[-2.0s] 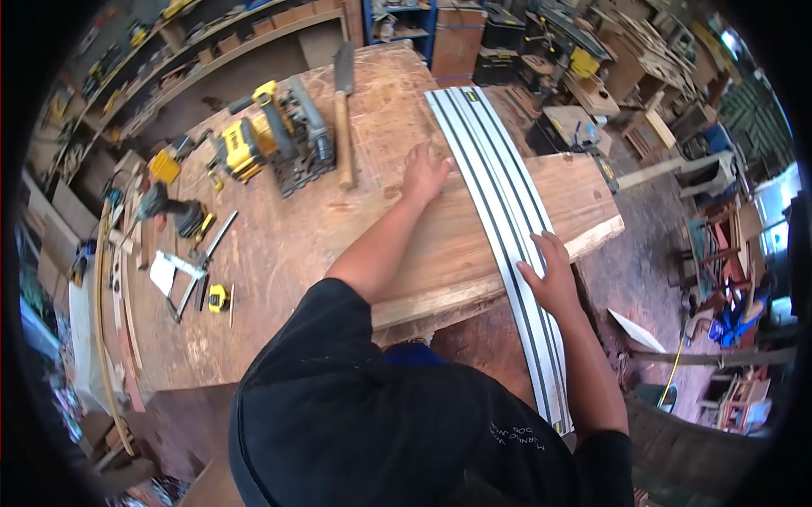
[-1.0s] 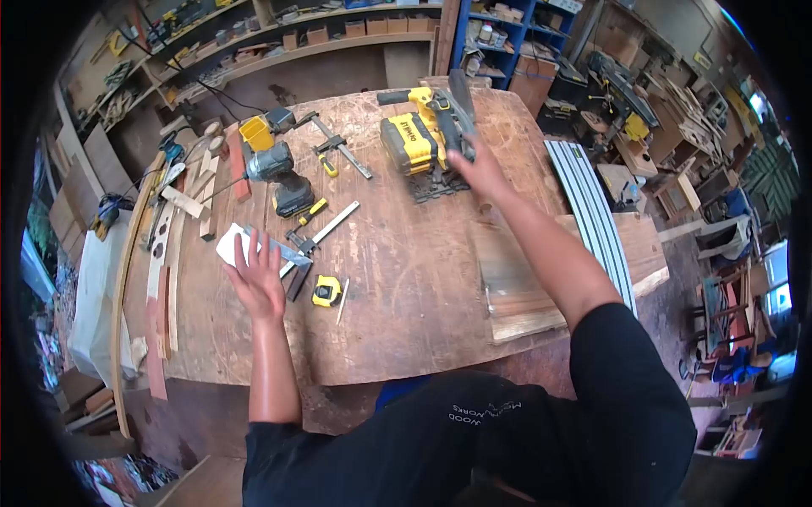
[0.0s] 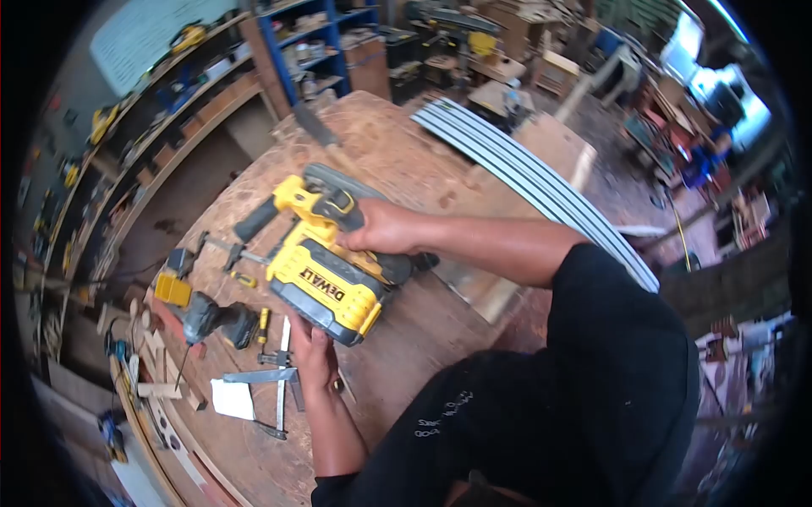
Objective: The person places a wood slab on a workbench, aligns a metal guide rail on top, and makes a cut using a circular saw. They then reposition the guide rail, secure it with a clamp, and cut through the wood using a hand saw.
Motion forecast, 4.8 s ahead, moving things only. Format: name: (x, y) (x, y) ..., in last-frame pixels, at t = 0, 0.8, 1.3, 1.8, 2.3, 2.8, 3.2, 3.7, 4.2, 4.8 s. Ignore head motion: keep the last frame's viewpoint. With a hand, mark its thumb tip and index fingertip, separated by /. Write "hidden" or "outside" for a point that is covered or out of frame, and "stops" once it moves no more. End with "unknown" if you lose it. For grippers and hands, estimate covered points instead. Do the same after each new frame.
yellow and black circular saw: (336, 253) (640, 204) (624, 203) (612, 201) (611, 203) (607, 201) (605, 202) (618, 212) stops
left hand: (316, 332)/(296, 291) (556, 223)/(544, 206) (529, 189)/(512, 172) (529, 194)/(513, 181) (525, 194)/(512, 178) (521, 189)/(511, 176) (517, 183)/(508, 173) (515, 186)/(503, 169) stops
right hand: (346, 243)/(341, 232) (667, 204)/(660, 196) (652, 202)/(645, 195) (642, 200)/(633, 193) (641, 204)/(632, 197) (636, 199)/(628, 195) (643, 169)/(624, 193) (657, 183)/(635, 206) (660, 184)/(639, 207) (653, 182)/(643, 207)

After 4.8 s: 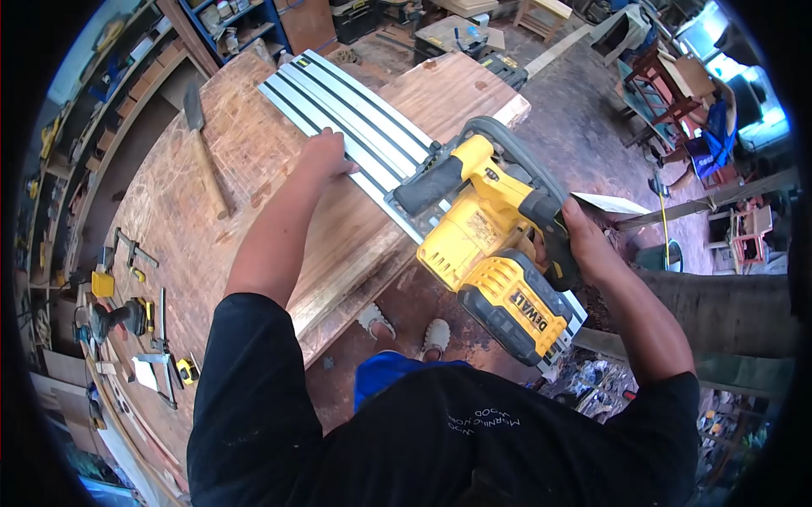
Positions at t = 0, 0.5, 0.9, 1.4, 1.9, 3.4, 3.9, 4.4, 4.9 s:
yellow and black circular saw: (492, 228) (497, 229) (496, 231) (503, 245) (500, 243) (491, 233) (489, 230) (485, 225) (478, 219)
right hand: (567, 196)/(538, 236) (566, 199)/(537, 230) (566, 202)/(535, 230) (583, 218)/(555, 255) (584, 218)/(549, 255) (543, 209)/(524, 246) (536, 206)/(519, 240) (531, 202)/(512, 235) (524, 193)/(507, 228)

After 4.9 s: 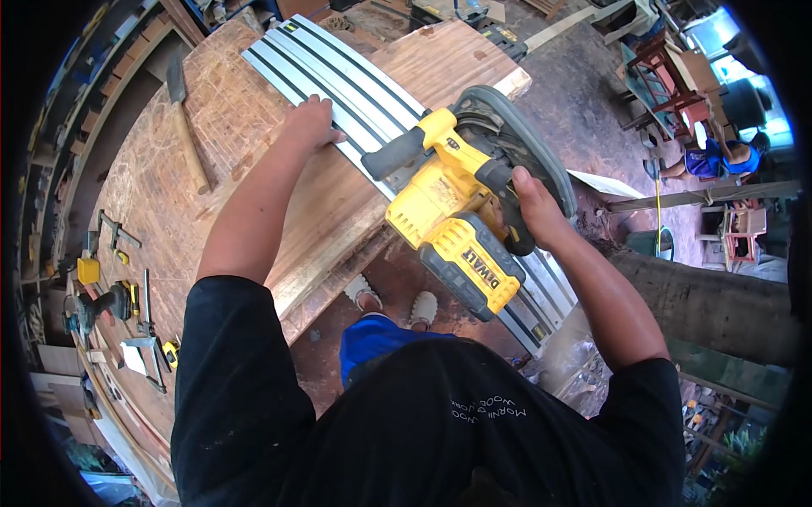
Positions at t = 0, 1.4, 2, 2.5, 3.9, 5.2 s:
yellow and black circular saw: (467, 193) (462, 179) stops
left hand: (339, 137)/(324, 109) (331, 130)/(332, 108) (334, 129)/(340, 110) (331, 129)/(346, 114) (347, 126)/(357, 106) (329, 150)/(315, 146)
right hand: (517, 167)/(497, 203) (507, 149)/(484, 187) (506, 147)/(485, 183) (508, 143)/(488, 184) (509, 137)/(487, 176) (514, 135)/(488, 172)

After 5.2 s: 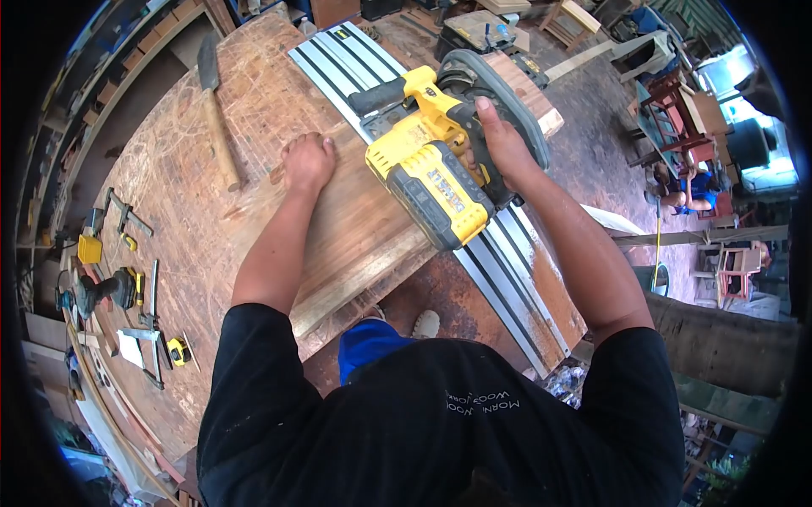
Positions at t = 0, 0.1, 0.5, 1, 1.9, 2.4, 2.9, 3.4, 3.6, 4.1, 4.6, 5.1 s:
right hand: (483, 99)/(468, 144) (484, 97)/(468, 142) (484, 96)/(467, 138) (484, 96)/(468, 138) (485, 95)/(468, 135) (486, 95)/(469, 134) (485, 94)/(467, 130) (485, 93)/(467, 131) (484, 93)/(467, 130) (485, 88)/(465, 123) stops

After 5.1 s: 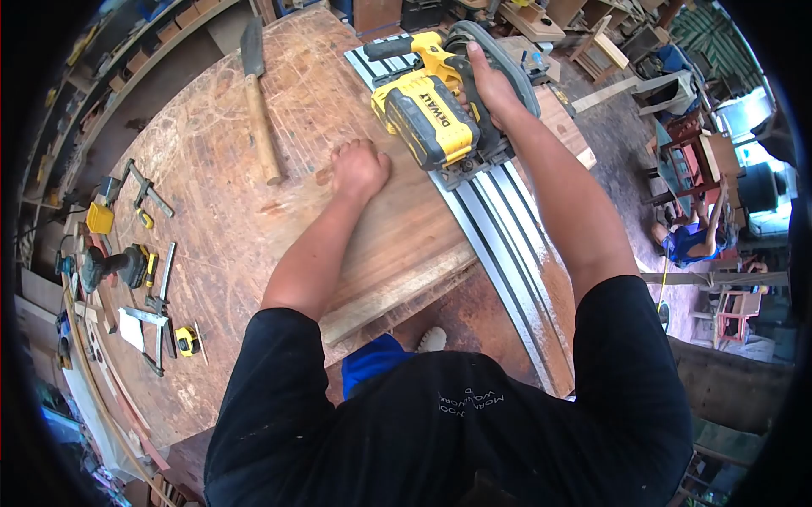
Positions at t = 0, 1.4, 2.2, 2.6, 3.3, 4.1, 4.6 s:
yellow and black circular saw: (444, 99) (446, 91) (458, 86) (450, 93) (158, 254) (165, 278) (165, 278)
silver guide rail with black stripes: (482, 196) (482, 196) (482, 196) (482, 196) (482, 196) (482, 196) (484, 231)
left hand: (380, 154)/(369, 148) (432, 228)/(444, 205) (475, 253)/(464, 221) (478, 255)/(468, 217) (238, 379)/(227, 362) (210, 387)/(203, 372) (339, 347)/(339, 326)
right hand: (470, 47)/(460, 85) (457, 72)/(460, 83) (488, 75)/(484, 77) (478, 80)/(470, 75) (127, 245)/(131, 229) (214, 231)/(228, 183) (549, 291)/(551, 294)

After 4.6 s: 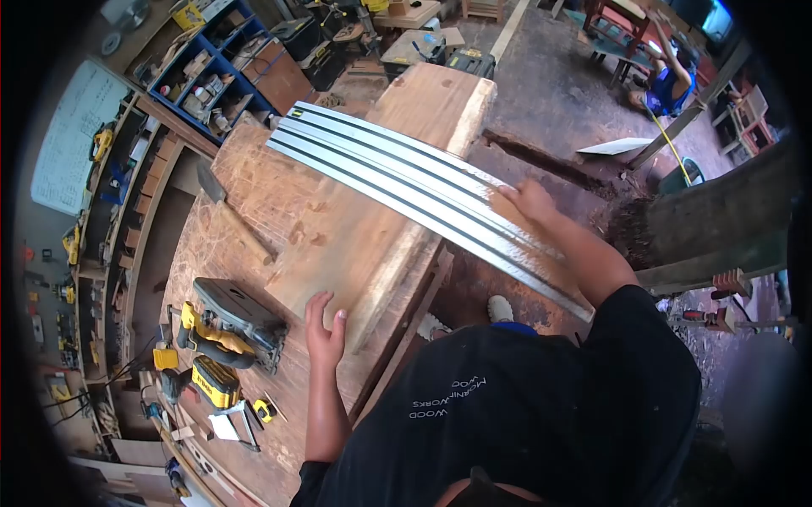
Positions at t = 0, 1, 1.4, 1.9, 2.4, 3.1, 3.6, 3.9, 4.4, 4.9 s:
silver guide rail with black stripes: (425, 184) (424, 174) (514, 74) (501, 22) (460, 44) (357, 263) (320, 488) (319, 502) (315, 498) (319, 494)
left hand: (338, 312)/(329, 296) (416, 171)/(414, 157) (600, 67)/(589, 71) (651, 5)/(616, 17) (622, 18)/(603, 37) (383, 400)/(382, 378) outside outside outside outside
right hand: (502, 191)/(515, 194) (561, 169)/(559, 172) (583, 155)/(586, 141) (584, 176)/(579, 179) (547, 179)/(533, 191) (433, 261)/(404, 262) outside/(313, 500) outside/(308, 506) (299, 504)/(305, 500) outside/(307, 501)

